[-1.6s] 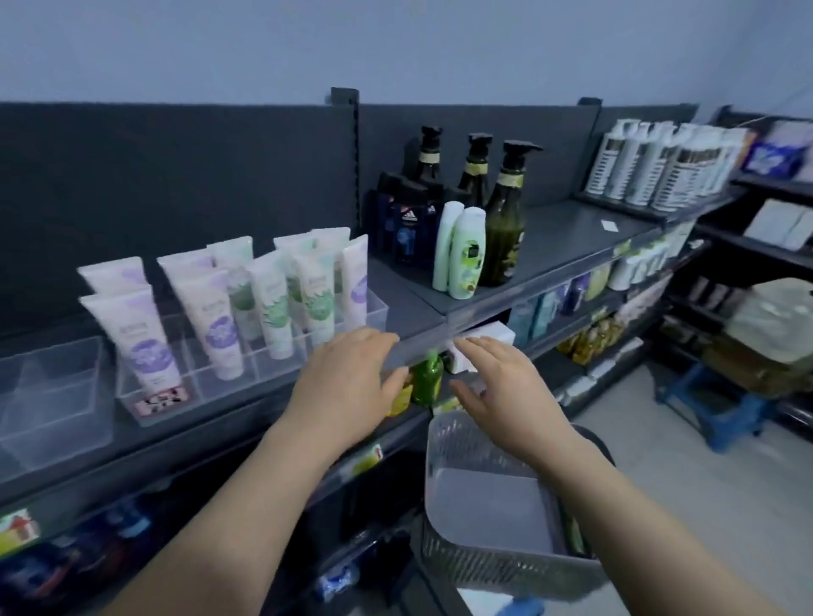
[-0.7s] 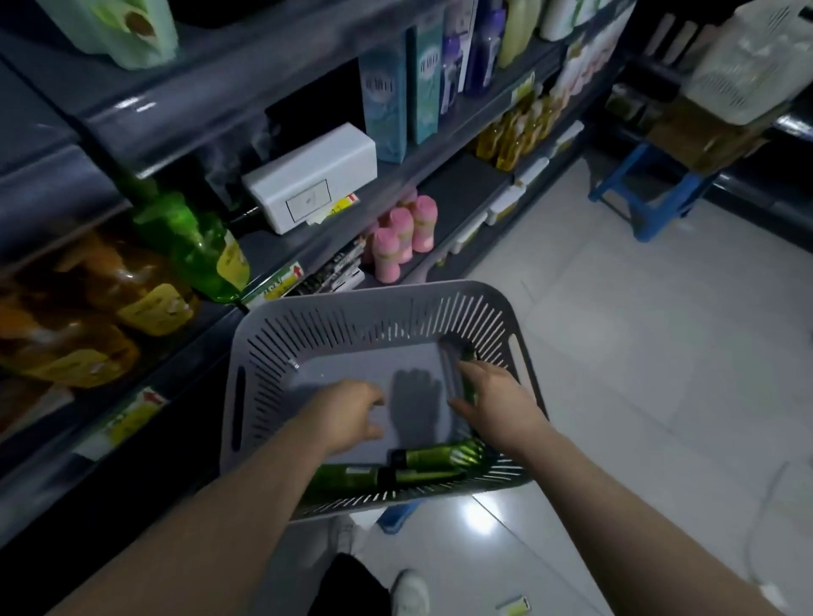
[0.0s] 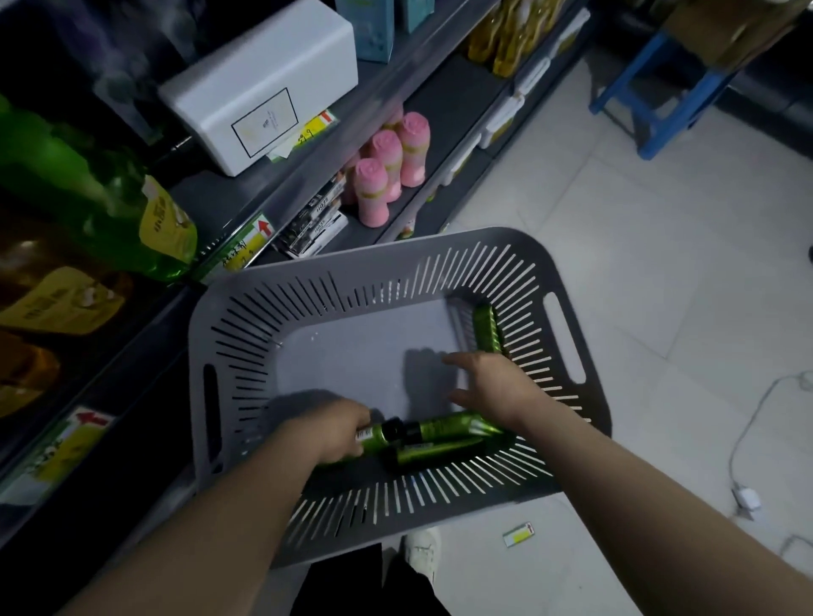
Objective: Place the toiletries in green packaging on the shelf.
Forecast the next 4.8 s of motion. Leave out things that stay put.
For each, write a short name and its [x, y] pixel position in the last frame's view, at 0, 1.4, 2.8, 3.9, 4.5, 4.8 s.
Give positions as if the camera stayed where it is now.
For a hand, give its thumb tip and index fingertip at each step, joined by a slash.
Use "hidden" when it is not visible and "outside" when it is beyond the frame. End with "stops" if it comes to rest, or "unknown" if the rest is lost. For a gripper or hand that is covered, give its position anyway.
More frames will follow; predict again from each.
green tube with black cap: [368, 438] [267, 367] hidden hidden hidden hidden
green tube with black cap: [451, 428] [410, 347] hidden hidden hidden hidden
left hand: [360, 448]/[364, 438] [270, 369]/[256, 343] unknown
right hand: [450, 394]/[440, 352] [432, 372]/[430, 340] unknown

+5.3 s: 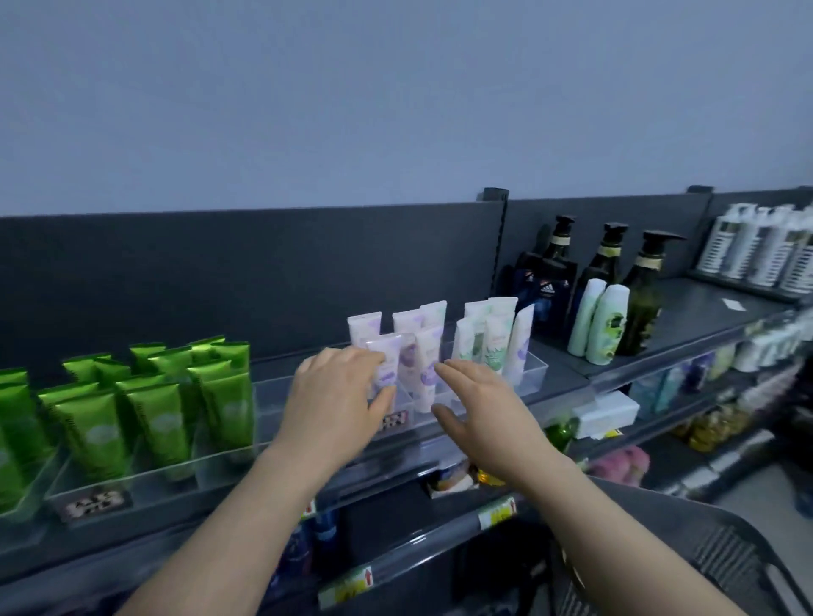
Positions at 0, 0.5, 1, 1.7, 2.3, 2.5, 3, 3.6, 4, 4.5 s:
green tube with black cap: outside outside outside outside outside [653, 567] [623, 540] [630, 514] [631, 474] [578, 447]
green tube with black cap: outside outside outside outside [728, 605] [721, 608] outside [679, 591] [683, 506] [665, 443]
left hand: [394, 382]/[386, 358] [646, 441]/[629, 424] [694, 517]/[678, 494] outside outside [643, 588]/[637, 572] [619, 560]/[613, 543] [630, 532]/[630, 517] [632, 481]/[630, 474] [569, 449]/[558, 439]
right hand: [430, 400]/[429, 356] [705, 472]/[696, 439] [786, 555]/[775, 526] [736, 595]/[735, 569] [725, 604]/[721, 577] [720, 613]/[717, 594] outside/[686, 613] [677, 588]/[683, 582] [669, 502]/[663, 482] [614, 439]/[620, 423]

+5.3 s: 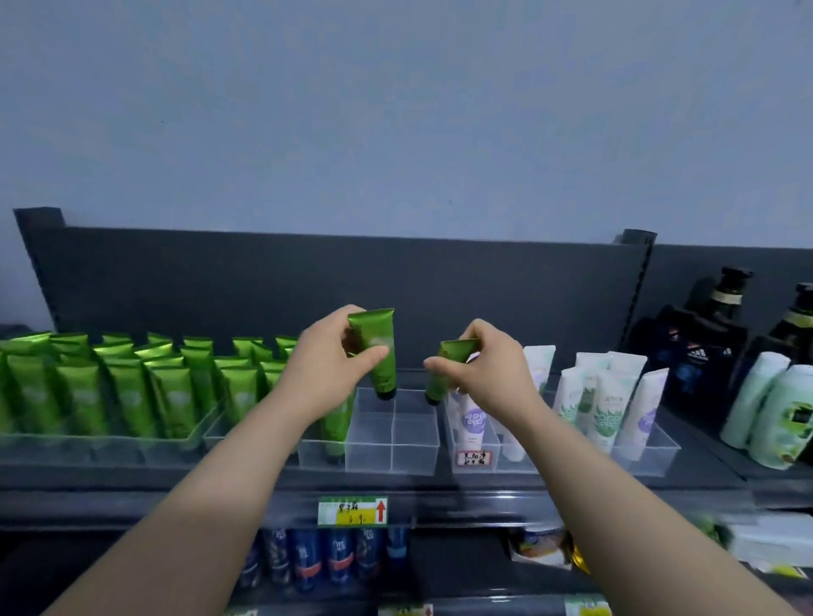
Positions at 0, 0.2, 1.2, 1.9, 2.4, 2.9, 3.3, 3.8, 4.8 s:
green tube with black cap: [335, 425] [335, 425] [335, 425] [331, 410] [400, 369] [420, 407] stops
green tube with black cap: [377, 351] [354, 325] [362, 358] [335, 359] stops
green tube with black cap: [446, 368] [426, 360] [414, 374] [405, 358] stops
green tube with black cap: hidden hidden hidden [342, 378] [342, 378] [342, 378] [345, 378] [364, 351] [369, 399]
left hand: [387, 350]/[379, 334] [384, 330]/[377, 319] [382, 364]/[381, 350] [311, 350]/[318, 339] [327, 361]/[331, 343] [323, 339]/[332, 333] [343, 350]/[348, 348] [367, 306]/[368, 307] [360, 348]/[351, 337]
right hand: [425, 363]/[466, 358] [414, 355]/[437, 357] [424, 359]/[422, 358] [338, 382]/[338, 371] [419, 335]/[415, 333] [437, 373]/[427, 371] [435, 367]/[426, 357] [437, 355]/[429, 344] [420, 352]/[419, 339]

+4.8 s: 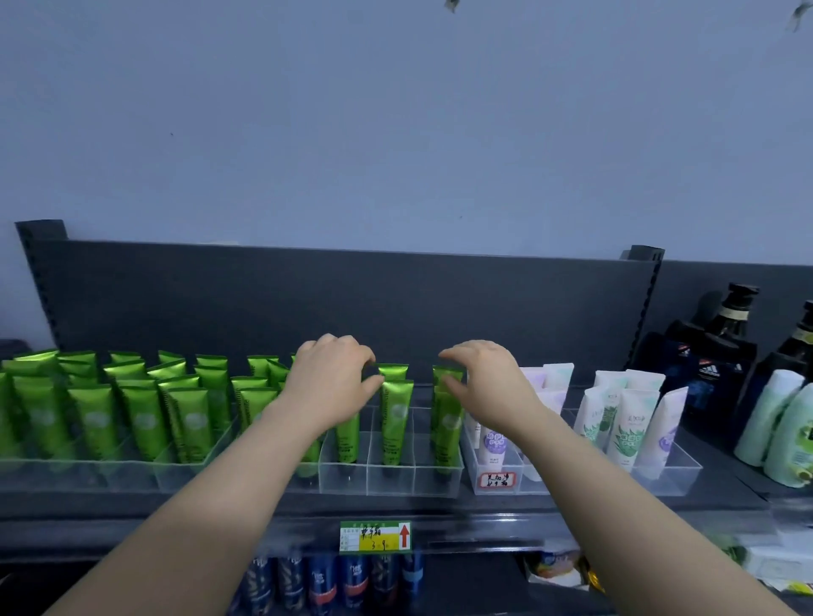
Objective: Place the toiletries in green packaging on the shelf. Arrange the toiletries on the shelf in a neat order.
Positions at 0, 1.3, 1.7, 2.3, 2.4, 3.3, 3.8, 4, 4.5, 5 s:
green tube with black cap: hidden hidden outside outside outside [0, 395] outside stops
left hand: [386, 370]/[375, 357] outside outside outside outside outside [1, 346]/[15, 347] [31, 351]/[45, 351] [26, 340]/[50, 339] outside
right hand: [446, 373]/[444, 359] [72, 370]/[80, 347] [49, 362]/[55, 347] [29, 352]/[28, 348] [26, 351]/[27, 347] [38, 359]/[36, 363] [37, 349]/[37, 349] [46, 350]/[44, 352] [30, 350]/[35, 350] outside

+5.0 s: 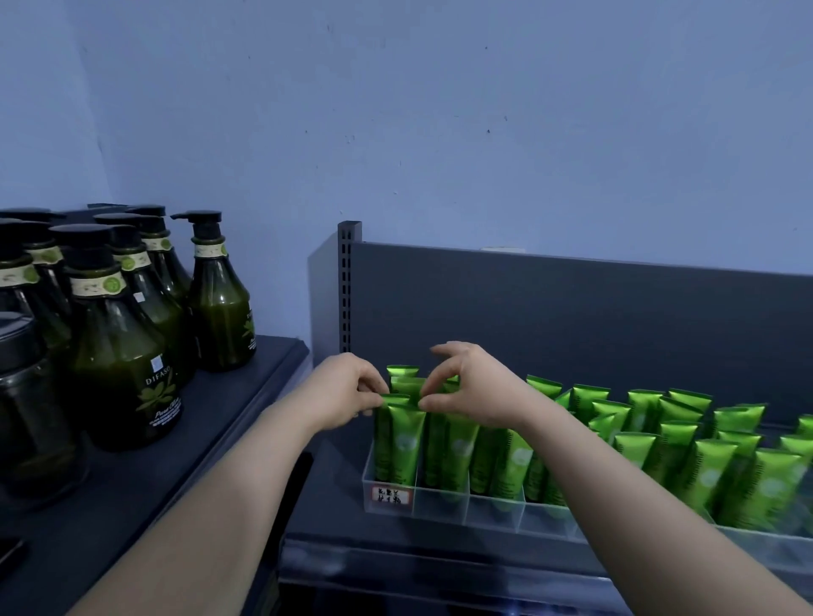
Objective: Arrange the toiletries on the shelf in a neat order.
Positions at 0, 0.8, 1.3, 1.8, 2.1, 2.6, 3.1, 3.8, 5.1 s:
green tube with black cap: [405, 445] [391, 448] stops
green tube with black cap: [386, 419] [387, 406] stops
green tube with black cap: [406, 386] [406, 386] [406, 386] [402, 385] [396, 386] [395, 386] [390, 384] hidden hidden
green tube with black cap: hidden hidden hidden hidden hidden hidden [434, 435] [435, 434] [447, 408]
left hand: [384, 401]/[390, 394] [374, 386]/[383, 386] [378, 394]/[386, 393] [378, 391]/[386, 390] [378, 392]/[383, 391] [376, 393]/[382, 391] [368, 385]/[374, 386] [438, 396]/[443, 386] [438, 391]/[437, 393]
right hand: [417, 401]/[417, 397] [406, 413]/[407, 414] [429, 380]/[419, 381] [416, 380]/[411, 377] [405, 382]/[402, 380] [406, 381]/[403, 379] [415, 377]/[408, 372] [465, 419]/[464, 411] [475, 391]/[473, 395]

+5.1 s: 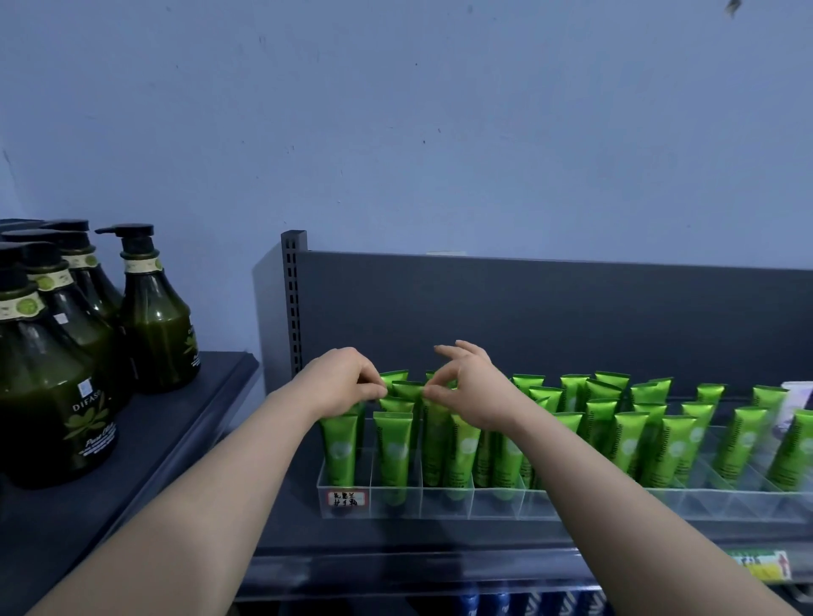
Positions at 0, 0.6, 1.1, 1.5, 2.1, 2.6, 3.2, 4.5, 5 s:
green tube with black cap: [461, 455] [461, 455] [461, 455] [461, 455] [461, 455] [461, 455] [458, 454] [447, 452] [444, 454]
green tube with black cap: [434, 442] [434, 442] [434, 442] [434, 442] [434, 442] [434, 442] [436, 435] [444, 410] [443, 408]
left hand: [386, 391]/[386, 392] [388, 377]/[391, 372] [390, 372]/[393, 369] [391, 368]/[391, 367] [389, 363]/[391, 361] [417, 381]/[415, 380] [440, 397]/[438, 395] [446, 397]/[445, 394] [435, 371]/[433, 374]
right hand: [421, 387]/[419, 392] [416, 384]/[409, 381] [412, 383]/[406, 384] [405, 383]/[403, 384] [409, 376]/[406, 371] [463, 383]/[457, 382] [474, 422]/[470, 420] [458, 421]/[457, 419] [475, 378]/[467, 377]

